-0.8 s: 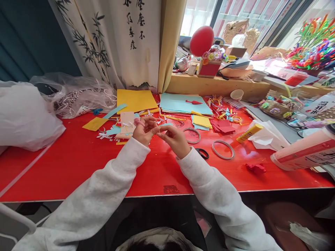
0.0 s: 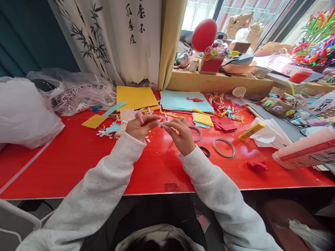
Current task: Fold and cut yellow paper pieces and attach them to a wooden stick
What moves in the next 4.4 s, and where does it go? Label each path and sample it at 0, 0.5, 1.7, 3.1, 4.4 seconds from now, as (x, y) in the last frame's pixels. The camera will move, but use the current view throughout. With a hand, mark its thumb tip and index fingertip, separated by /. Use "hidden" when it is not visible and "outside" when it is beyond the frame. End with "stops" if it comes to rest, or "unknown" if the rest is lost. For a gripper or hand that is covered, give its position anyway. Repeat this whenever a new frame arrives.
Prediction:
left hand: (161, 121)/(161, 118) (161, 122)/(157, 125) (162, 123)/(159, 122) (157, 121)/(153, 113) (159, 124)/(161, 124)

